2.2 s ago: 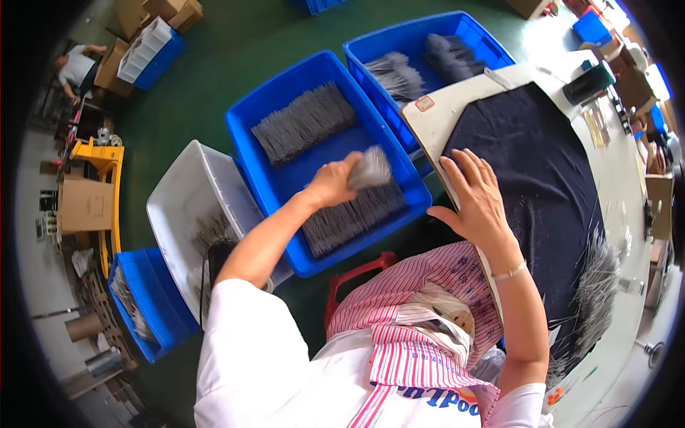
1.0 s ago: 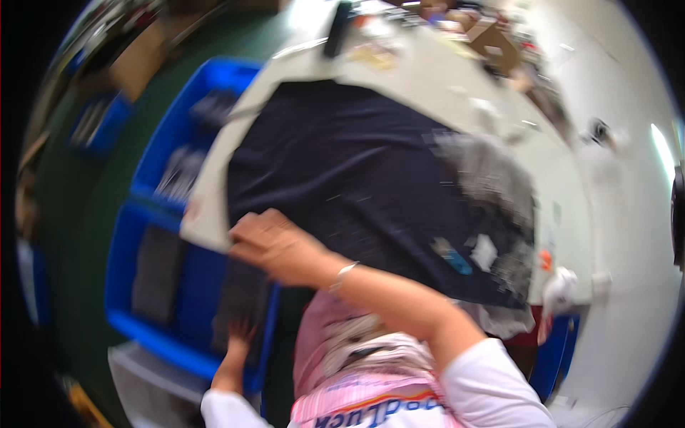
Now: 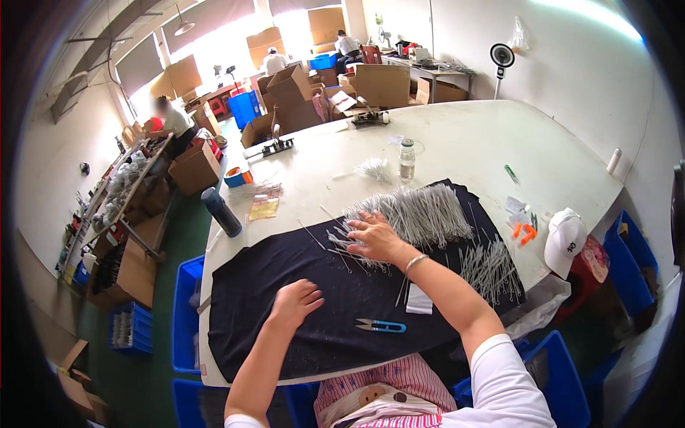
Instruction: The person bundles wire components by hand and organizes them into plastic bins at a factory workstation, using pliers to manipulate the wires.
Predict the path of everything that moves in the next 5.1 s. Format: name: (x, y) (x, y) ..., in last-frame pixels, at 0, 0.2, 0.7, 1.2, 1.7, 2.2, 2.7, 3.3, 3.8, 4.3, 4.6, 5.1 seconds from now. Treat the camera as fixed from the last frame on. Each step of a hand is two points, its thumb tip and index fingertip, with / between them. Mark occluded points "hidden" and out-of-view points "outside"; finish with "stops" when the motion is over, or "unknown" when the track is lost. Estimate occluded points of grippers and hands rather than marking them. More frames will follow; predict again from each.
bundle of wire brushes: hidden hidden (365, 235) (368, 240) (365, 242) (359, 245) (352, 247) (339, 250) (302, 258) (263, 298) (266, 327) (290, 343)
left hand: (306, 281)/(310, 282) (340, 250)/(337, 256) (357, 234)/(354, 238) (371, 229)/(371, 234) (368, 228)/(368, 228) (361, 234)/(361, 234) (355, 234)/(355, 234) (349, 235)/(343, 236) (314, 239)/(301, 244) (251, 278)/(252, 285) (246, 309)/(252, 317) (290, 330)/(294, 330)
right hand: (349, 249)/(352, 237) (356, 245)/(361, 235) (388, 244)/(391, 234) (387, 246)/(382, 230) (387, 244)/(381, 232) (387, 244)/(379, 228) (379, 248)/(378, 233) (362, 257)/(356, 239) (368, 259)/(366, 245) (374, 271)/(369, 263) (333, 308)/(325, 299) (305, 335)/(294, 328)

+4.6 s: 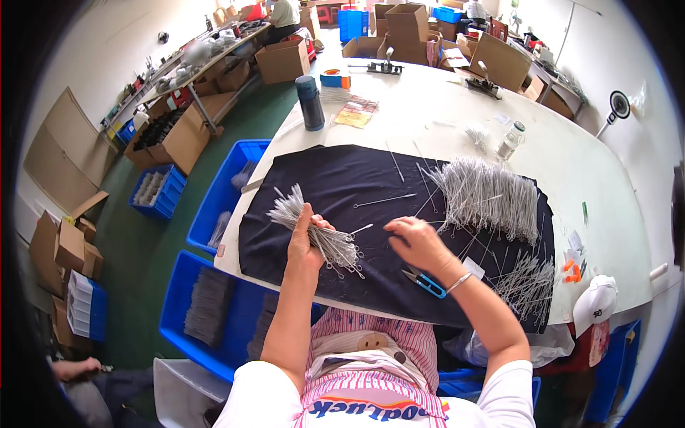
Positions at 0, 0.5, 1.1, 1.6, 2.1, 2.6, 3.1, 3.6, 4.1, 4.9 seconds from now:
bundle of wire brushes: (315, 231) (333, 258) (343, 252) (357, 256) (375, 262) (385, 278) (382, 273) (349, 252) (359, 335) (377, 228)
left hand: (305, 204)/(306, 215) (340, 245)/(343, 247) (358, 241)/(349, 238) (371, 258)/(361, 246) (395, 269)/(387, 249) (393, 288)/(386, 259) (391, 283)/(382, 260) (354, 239)/(355, 228) (386, 312)/(393, 321) (392, 235)/(392, 223)
right hand: (392, 242)/(389, 230) (354, 257)/(348, 245) (361, 276)/(368, 246) (373, 280)/(366, 279) (355, 242)/(348, 213) (378, 255)/(378, 246) (393, 215)/(397, 209) (391, 278)/(393, 279) (377, 305)/(372, 296) (390, 240)/(399, 184)

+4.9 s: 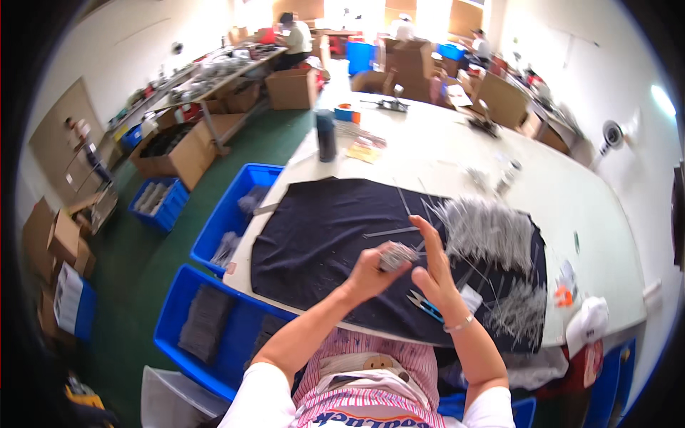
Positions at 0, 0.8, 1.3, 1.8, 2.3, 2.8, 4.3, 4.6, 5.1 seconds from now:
bundle of wire brushes: (394, 258) (404, 268) (407, 264) (423, 230) (385, 287) (374, 297) (368, 301) (361, 295) (363, 290)
left hand: (408, 265)/(408, 255) (424, 271)/(426, 262) (418, 271)/(415, 269) (338, 251)/(338, 236) (403, 310)/(396, 303) (385, 334)/(387, 327) (374, 339)/(365, 313) (369, 337)/(360, 314) (372, 328)/(360, 301)
right hand: (411, 267)/(420, 219) (389, 268)/(392, 260) (391, 259)/(407, 261) (463, 200)/(460, 208) (393, 297)/(382, 293) (389, 301)/(383, 293) (394, 297)/(387, 290) (382, 295)/(384, 294) (396, 286)/(390, 284)

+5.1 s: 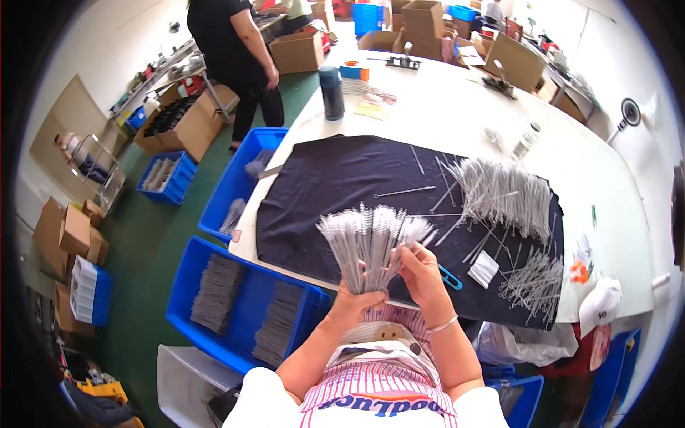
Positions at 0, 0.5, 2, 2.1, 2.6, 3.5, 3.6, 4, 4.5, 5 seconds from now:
bundle of wire brushes: (370, 255) (375, 254) (382, 254) (381, 254) (382, 254) (403, 250) stops
left hand: (382, 296)/(368, 267) (385, 295)/(367, 265) (393, 294)/(371, 267) (392, 294)/(372, 266) (391, 296)/(371, 265) (403, 291)/(386, 266) (403, 288)/(385, 267) (397, 276)/(387, 271) (390, 275)/(392, 272) (389, 273)/(387, 272)
right hand: (405, 250)/(399, 248) (401, 246)/(400, 252) (409, 254)/(406, 245) (407, 253)/(405, 243) (397, 252)/(395, 243) (417, 254)/(407, 238) (419, 253)/(408, 238) (414, 251)/(405, 247) (410, 253)/(409, 246) (408, 252)/(405, 250)

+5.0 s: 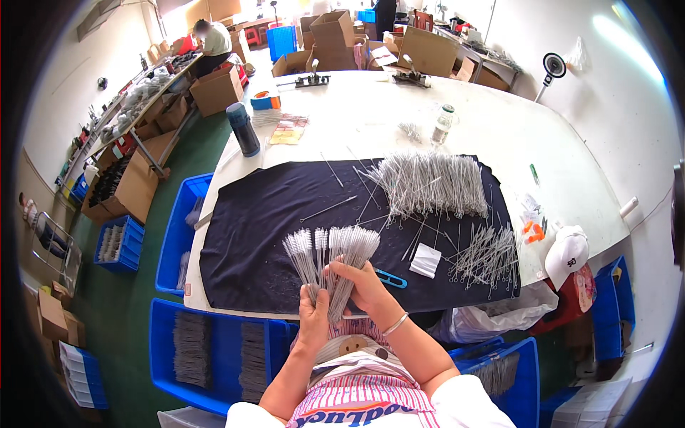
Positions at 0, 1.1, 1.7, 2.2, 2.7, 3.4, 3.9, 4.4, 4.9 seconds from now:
bundle of wire brushes: (332, 265) (313, 271) (311, 272) (304, 272) (334, 273) (313, 261) (320, 278) (306, 269) (238, 238)
left hand: (324, 289)/(324, 288) (310, 290)/(320, 287) (342, 305)/(319, 282) (334, 302)/(309, 284) (348, 316)/(345, 297) (338, 302)/(327, 279) (341, 326)/(342, 318) (322, 303)/(321, 294) (244, 255)/(221, 254)
right hand: (335, 265)/(333, 263) (325, 269)/(321, 260) (325, 263)/(316, 261) (333, 255)/(312, 254) (316, 273)/(320, 255) (322, 253)/(316, 250) (319, 275)/(301, 263) (331, 269)/(329, 258) (420, 226)/(420, 228)

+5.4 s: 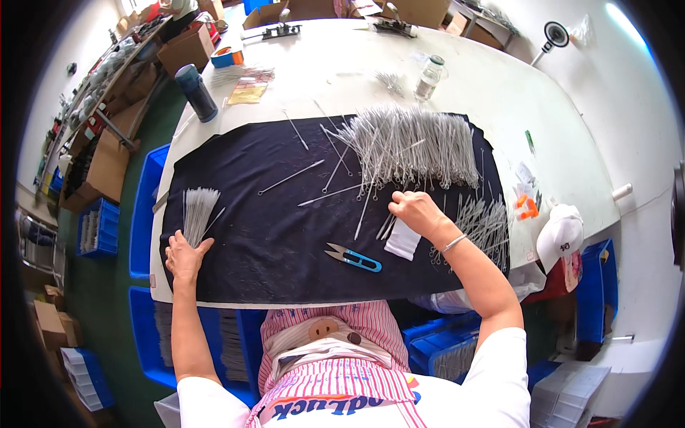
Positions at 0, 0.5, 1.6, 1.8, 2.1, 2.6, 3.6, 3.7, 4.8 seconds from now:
small tangle of wire brushes: (392, 214) (381, 212) (381, 148) (385, 152) (381, 157) (379, 165) (371, 203) (371, 208) (341, 237)
left hand: (208, 241)/(178, 234) (196, 252)/(166, 249) (359, 158)/(364, 166) (371, 148)/(375, 152) (363, 142)/(365, 146) (365, 150)/(367, 154) (355, 187)/(357, 193) (354, 189)/(356, 194) (325, 183)/(333, 188)
right hand: (400, 210)/(400, 210) (394, 216)/(385, 209) (410, 129)/(408, 135) (397, 135)/(397, 141) (386, 146)/(387, 153) (377, 160)/(377, 165) (375, 183)/(375, 191) (376, 187)/(377, 197) (343, 236)/(335, 252)

